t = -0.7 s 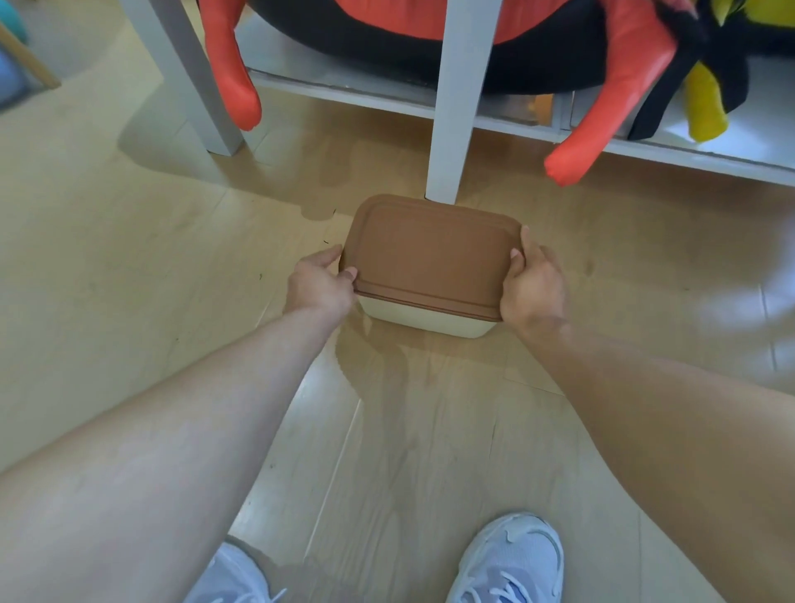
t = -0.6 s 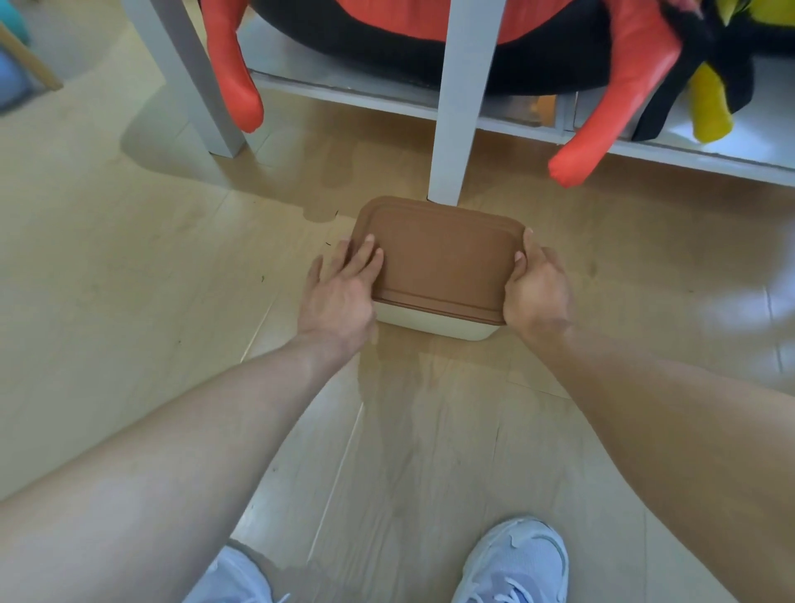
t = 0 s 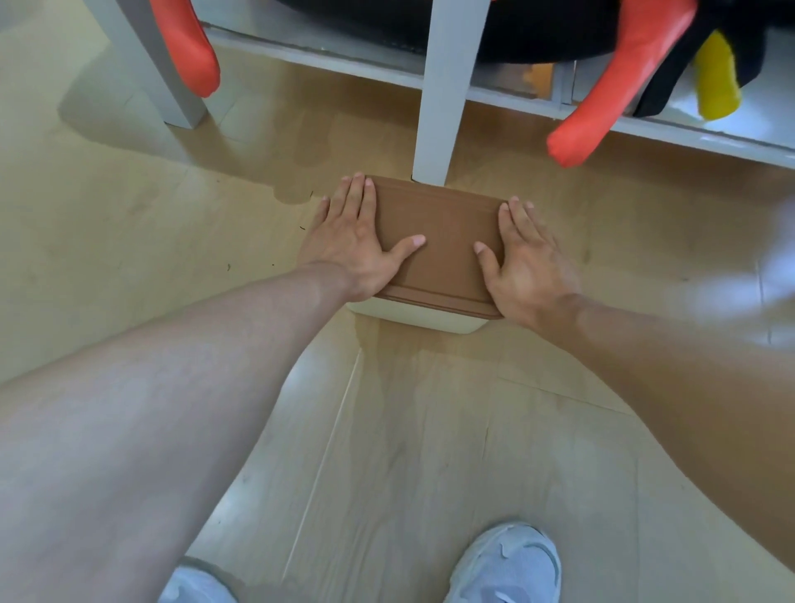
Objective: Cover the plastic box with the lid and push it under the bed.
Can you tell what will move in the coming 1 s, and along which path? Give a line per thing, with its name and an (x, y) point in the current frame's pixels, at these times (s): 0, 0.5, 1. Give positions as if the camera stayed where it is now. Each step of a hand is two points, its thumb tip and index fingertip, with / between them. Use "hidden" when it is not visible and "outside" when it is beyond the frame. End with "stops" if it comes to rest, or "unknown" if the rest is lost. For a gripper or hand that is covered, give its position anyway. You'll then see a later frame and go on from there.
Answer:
left hand: (420, 231)/(363, 179) (421, 232)/(373, 180) (399, 239)/(355, 176)
right hand: (483, 241)/(509, 206) (501, 232)/(504, 206) (489, 233)/(504, 206)

